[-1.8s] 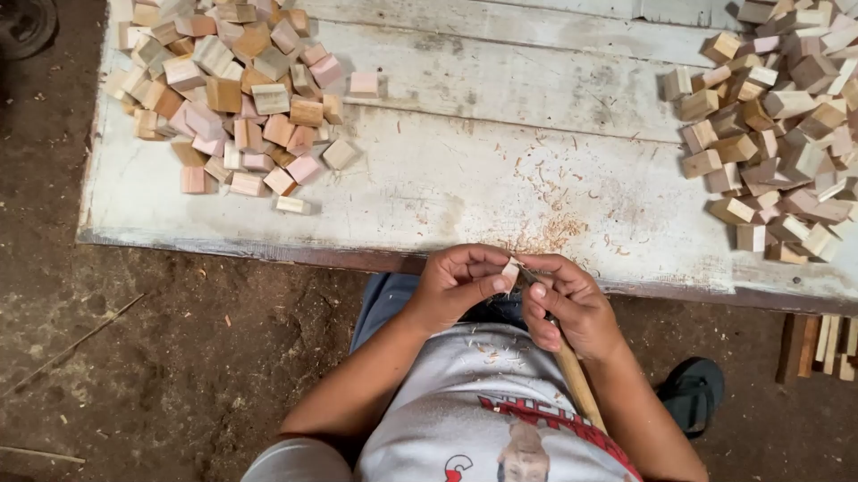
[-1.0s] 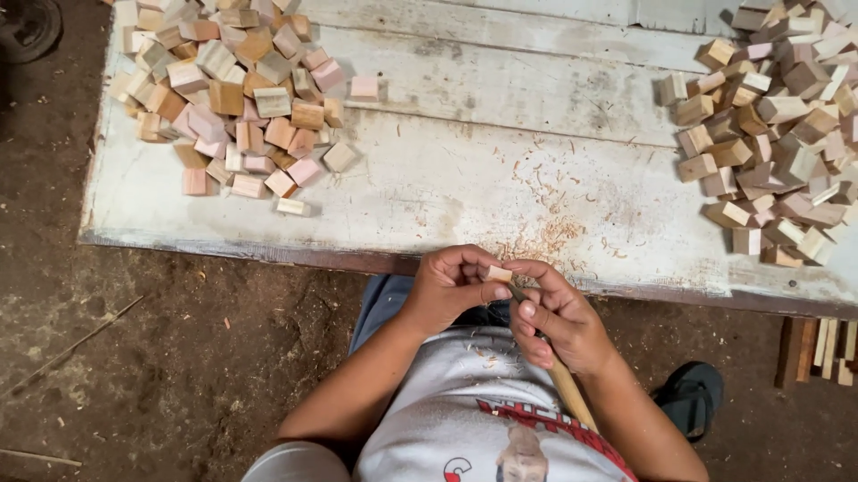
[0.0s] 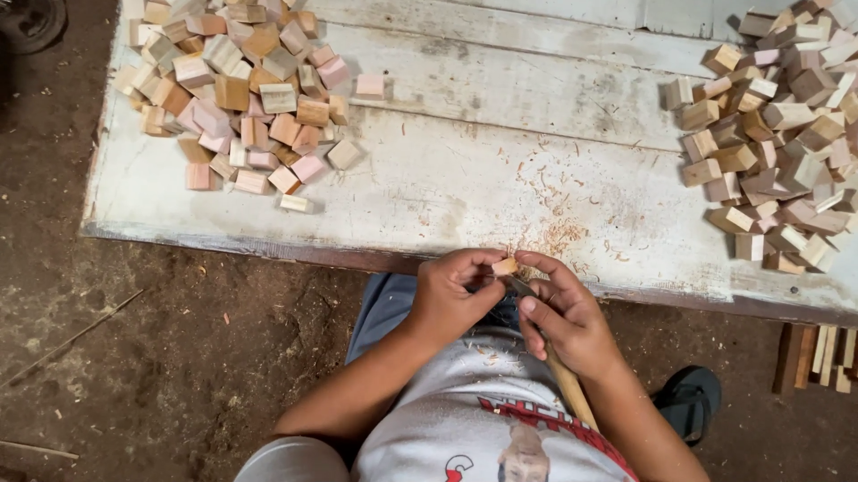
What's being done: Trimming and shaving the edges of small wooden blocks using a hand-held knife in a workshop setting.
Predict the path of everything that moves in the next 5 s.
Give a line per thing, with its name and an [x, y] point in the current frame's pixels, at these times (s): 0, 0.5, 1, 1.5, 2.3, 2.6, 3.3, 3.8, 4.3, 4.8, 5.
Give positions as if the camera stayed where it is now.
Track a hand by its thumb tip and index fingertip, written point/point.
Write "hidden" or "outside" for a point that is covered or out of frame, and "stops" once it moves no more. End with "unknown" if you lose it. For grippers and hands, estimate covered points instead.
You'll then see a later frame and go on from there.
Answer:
long wooden-handled knife: [559, 364] [561, 363] [566, 368] [566, 370] [563, 370] [564, 364] [561, 367] [570, 363] [564, 369] [577, 335] [523, 297]
small tan wooden block: [504, 268] [511, 266] [515, 271] [519, 275] [517, 274] [512, 278] [512, 272] [515, 290] [503, 273] [490, 291] [354, 178]
left hand: [507, 282]/[500, 261] [513, 280]/[503, 268] [518, 283]/[519, 260] [515, 287]/[517, 260] [512, 295]/[507, 260] [513, 297]/[508, 267] [511, 287]/[510, 262] [518, 303]/[522, 279] [495, 277]/[507, 253] [484, 305]/[488, 274] [361, 186]/[344, 163]
right hand: [526, 305]/[518, 260] [528, 297]/[517, 264] [539, 305]/[523, 260] [541, 307]/[526, 270] [532, 308]/[516, 259] [536, 295]/[521, 268] [530, 304]/[517, 263] [547, 287]/[534, 261] [540, 302]/[526, 256] [559, 249]/[552, 221] [469, 202]/[458, 157]

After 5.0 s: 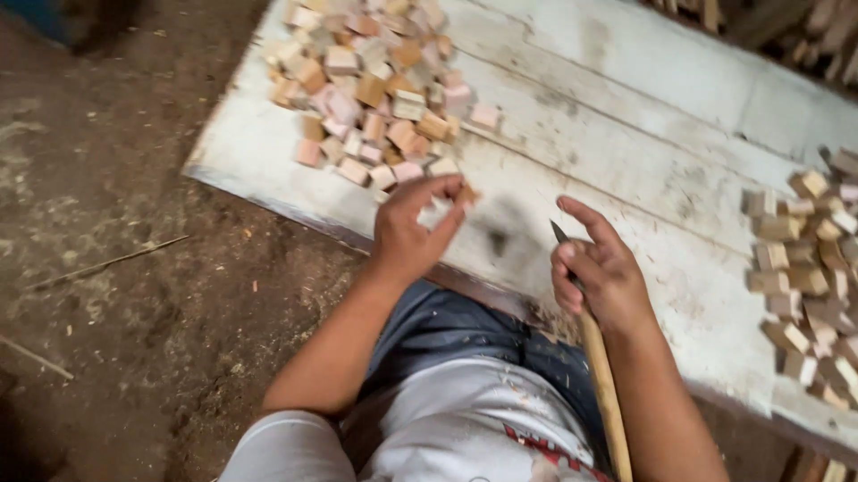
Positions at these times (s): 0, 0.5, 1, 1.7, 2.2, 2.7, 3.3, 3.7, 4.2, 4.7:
long wooden-handled knife: [594, 351] [494, 229] [648, 355] [717, 454] [635, 419] [629, 430] [623, 434] [620, 432] [631, 425] [619, 424]
small pale wooden block: [759, 204] [759, 204] [759, 204] [759, 209] [629, 308] [617, 319] [600, 319] [593, 323] [594, 337] [588, 307]
left hand: [470, 204]/[464, 179] [424, 127]/[378, 63] [477, 137]/[417, 59] [742, 215]/[751, 209] [615, 318]/[608, 302] [611, 326]/[601, 312] [596, 334]/[597, 314] [588, 341]/[586, 314] [589, 356]/[595, 325] [578, 330]/[584, 291]
right hand: [563, 248]/[563, 204] [442, 99]/[447, 66] [629, 234]/[622, 210] [736, 382]/[731, 354] [621, 342]/[627, 301] [615, 349]/[617, 311] [613, 363]/[612, 322] [606, 360]/[600, 321] [633, 341]/[630, 306] [608, 354]/[601, 309]

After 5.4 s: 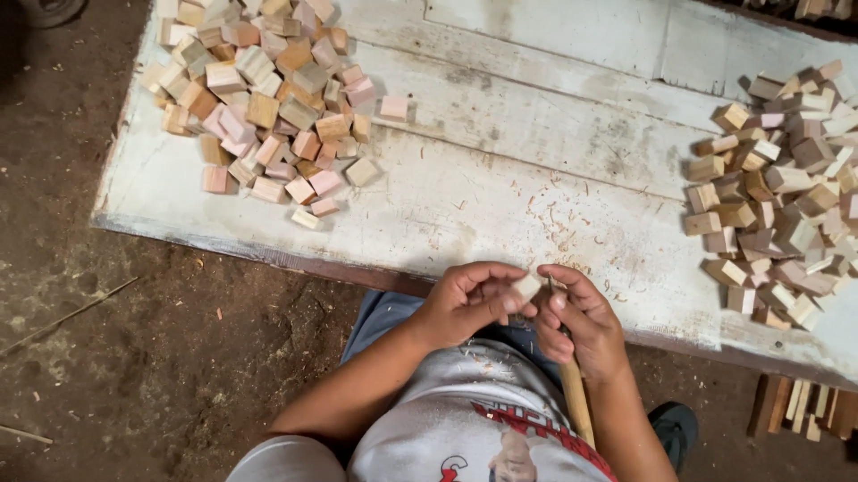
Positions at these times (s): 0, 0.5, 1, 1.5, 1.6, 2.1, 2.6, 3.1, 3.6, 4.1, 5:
long wooden-handled knife: [571, 375] [570, 337] [574, 326] [577, 316] [577, 317] [602, 317] [578, 317] [575, 316] [592, 314] [583, 320] [586, 318]
small pale wooden block: [527, 287] [520, 244] [520, 236] [526, 226] [525, 230] [542, 230] [519, 215] [526, 217] [526, 220] [530, 226] [528, 219]
left hand: [523, 305]/[529, 273] [519, 258]/[515, 235] [525, 248]/[517, 238] [525, 243]/[521, 220] [523, 244]/[519, 223] [538, 244]/[554, 210] [531, 230]/[523, 207] [533, 228]/[527, 209] [530, 234]/[539, 215] [532, 241]/[534, 224] [530, 241]/[532, 207]
right hand: [556, 299]/[544, 268] [539, 272]/[528, 234] [544, 260]/[529, 230] [546, 251]/[532, 217] [545, 255]/[528, 222] [593, 242]/[583, 214] [549, 253]/[542, 212] [544, 246]/[531, 213] [570, 252]/[552, 205] [556, 253]/[540, 222] [560, 250]/[543, 218]

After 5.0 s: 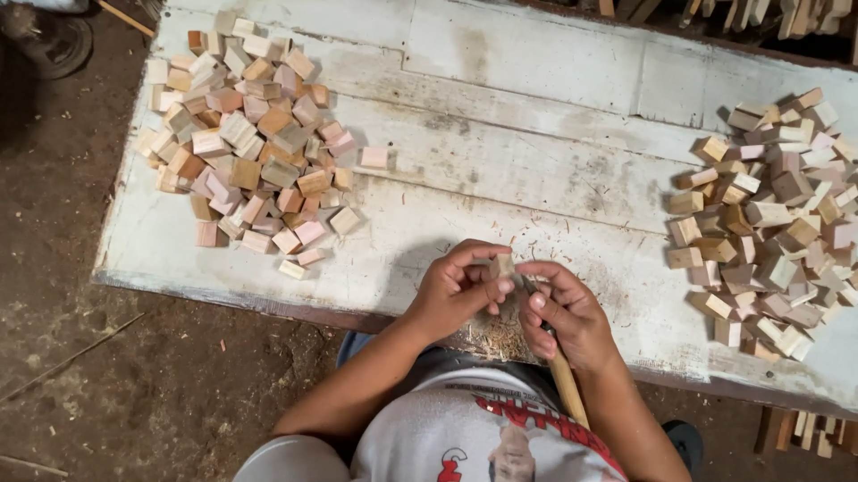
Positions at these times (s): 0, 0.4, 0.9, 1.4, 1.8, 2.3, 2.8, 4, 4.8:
long wooden-handled knife: [560, 367] [554, 367] [556, 371] [556, 369] [549, 352] [426, 240] [494, 261] [687, 395] [575, 369]
small pale wooden block: [503, 266] [506, 268] [510, 271] [503, 278] [486, 279] hidden hidden hidden hidden
small light yellow wooden block: [685, 202] [685, 202] [685, 202] [685, 202] [685, 202] [685, 202] [685, 202] [706, 193] [534, 262]
left hand: [506, 289]/[507, 254] [504, 290]/[502, 260] [506, 297]/[503, 264] [489, 279]/[507, 261] [470, 279]/[489, 260] [230, 142]/[215, 125] [105, 245]/[39, 247] [713, 216]/[699, 190] [532, 279]/[538, 248]
right hand: [534, 298]/[518, 266] [521, 302]/[510, 263] [526, 303]/[515, 265] [526, 296]/[513, 257] [526, 273]/[517, 249] [319, 145]/[311, 111] [396, 149]/[385, 124] [729, 311]/[721, 284] [552, 297]/[551, 260]

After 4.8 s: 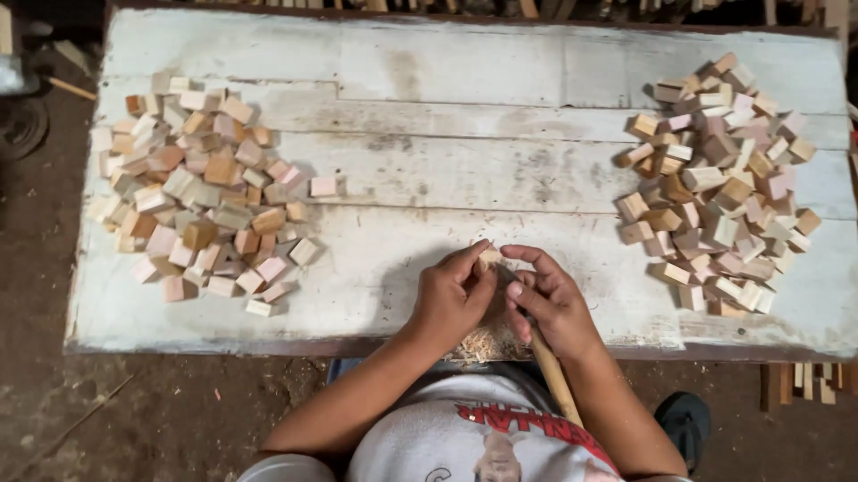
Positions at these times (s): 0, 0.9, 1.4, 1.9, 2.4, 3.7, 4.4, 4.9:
long wooden-handled knife: [544, 355] [533, 371] [528, 366] [520, 366] [515, 373] [531, 369] [509, 370] [526, 360]
small light yellow wooden block: [489, 257] [473, 279] [469, 281] [459, 278] [462, 281] [466, 288] [456, 275] [457, 286]
left hand: [490, 274]/[491, 243] [476, 293]/[471, 267] [470, 291]/[466, 270] [473, 297]/[465, 266] [464, 303]/[457, 273] [457, 296]/[470, 273] [458, 290]/[453, 275] [464, 300]/[455, 289]
right hand: [511, 288]/[506, 253] [505, 308]/[488, 262] [496, 295]/[481, 274] [487, 302]/[474, 275] [478, 311]/[465, 273] [499, 292]/[481, 267] [472, 308]/[462, 262] [492, 292]/[473, 266]

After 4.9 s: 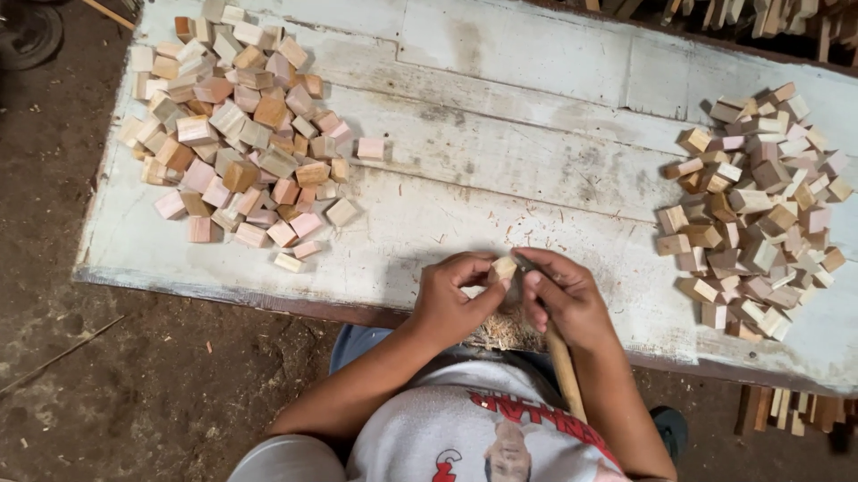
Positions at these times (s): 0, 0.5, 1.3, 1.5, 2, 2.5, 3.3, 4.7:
long wooden-handled knife: [559, 351] [551, 361] [552, 355] [553, 360] [545, 366] [556, 365] [549, 352] [673, 411]
small light yellow wooden block: [503, 268] [498, 264] [503, 259] [496, 263] [492, 270] [500, 272] [485, 283] hidden
left hand: [508, 283]/[499, 270] [492, 277]/[498, 251] [503, 277]/[506, 242] [508, 287]/[508, 253] [493, 296]/[486, 268] [496, 285]/[503, 261] [482, 292]/[489, 270] [668, 229]/[702, 217]
right hand: [533, 279]/[517, 250] [523, 295]/[514, 253] [528, 284]/[517, 259] [525, 292]/[514, 249] [509, 299]/[498, 265] [531, 291]/[516, 250] [519, 266]/[509, 241] [710, 332]/[694, 301]

